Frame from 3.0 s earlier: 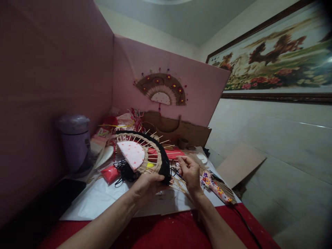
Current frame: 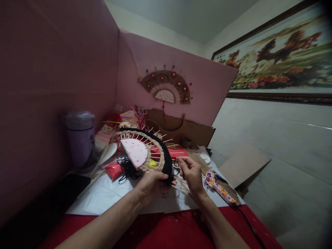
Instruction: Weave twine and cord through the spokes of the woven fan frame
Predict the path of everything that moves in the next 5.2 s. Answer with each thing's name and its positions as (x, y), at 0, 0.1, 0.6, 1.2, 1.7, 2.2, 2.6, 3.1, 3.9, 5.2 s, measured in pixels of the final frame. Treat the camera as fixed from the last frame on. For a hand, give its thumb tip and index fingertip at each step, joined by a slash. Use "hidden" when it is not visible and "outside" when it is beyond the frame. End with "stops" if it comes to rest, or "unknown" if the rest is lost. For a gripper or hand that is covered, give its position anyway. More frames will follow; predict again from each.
semicircular woven fan frame: (148, 151) (148, 151) (148, 151) (149, 150) (150, 148) (151, 149) (150, 149) (153, 157) (154, 141) (155, 141)
black cord: (176, 165) (175, 165) (176, 165) (177, 164) (180, 162) (177, 162) (176, 163) (193, 162) (170, 163) (179, 162)
left hand: (168, 177)/(172, 172) (168, 178)/(172, 173) (168, 177)/(171, 173) (170, 176)/(173, 170) (169, 173)/(172, 168) (170, 173)/(173, 167) (157, 160)/(159, 155) (179, 175)/(176, 165) (146, 154)/(153, 149) (145, 160)/(152, 152)
right hand: (179, 158)/(177, 161) (178, 158)/(177, 161) (179, 158)/(176, 161) (180, 157)/(178, 161) (187, 153)/(182, 154) (187, 153)/(175, 156) (182, 154)/(178, 158) (200, 151)/(190, 156) (176, 166)/(173, 166) (192, 155)/(191, 158)

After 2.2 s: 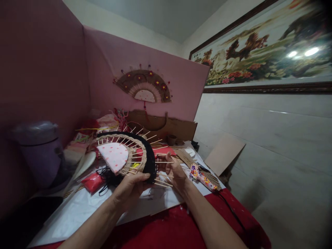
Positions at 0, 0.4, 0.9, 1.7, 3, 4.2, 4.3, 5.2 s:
semicircular woven fan frame: (130, 154) (130, 154) (133, 162) (134, 145) (136, 145) stops
black cord: (159, 163) (159, 163) (175, 160) (152, 165) (161, 162) (163, 161) stops
left hand: (152, 175)/(155, 168) (139, 164)/(141, 158) (159, 176)/(159, 166) (126, 160)/(134, 153) (125, 166)/(134, 156) (120, 169)/(134, 157) stops
right hand: (167, 152)/(157, 157) (164, 154)/(161, 158) (179, 148)/(172, 154) (157, 167)/(155, 168) (172, 153)/(173, 156) (168, 154)/(167, 159) (168, 154)/(168, 158) (173, 154)/(172, 157)

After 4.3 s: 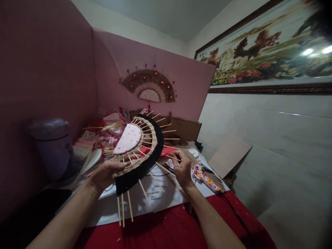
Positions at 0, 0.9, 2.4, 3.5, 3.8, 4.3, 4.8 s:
semicircular woven fan frame: (143, 145) (142, 145) (135, 144) (133, 145) (133, 145) (136, 147) (138, 148)
left hand: (125, 167)/(138, 155) (126, 166)/(138, 156) (124, 161)/(135, 152) (124, 159)/(133, 150) (124, 159)/(133, 150) (127, 162)/(136, 155) (129, 165)/(139, 158)
right hand: (172, 153)/(171, 157) (177, 154)/(175, 156) (183, 157)/(182, 158) (184, 156)/(182, 157) stops

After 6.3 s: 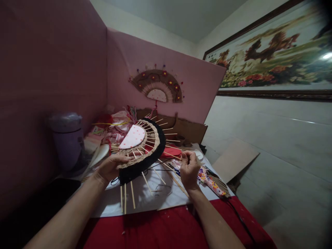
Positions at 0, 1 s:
semicircular woven fan frame: (145, 144) (150, 154)
left hand: (130, 160)/(143, 151) (133, 168)/(146, 160)
right hand: (184, 153)/(183, 156) (177, 153)/(178, 157)

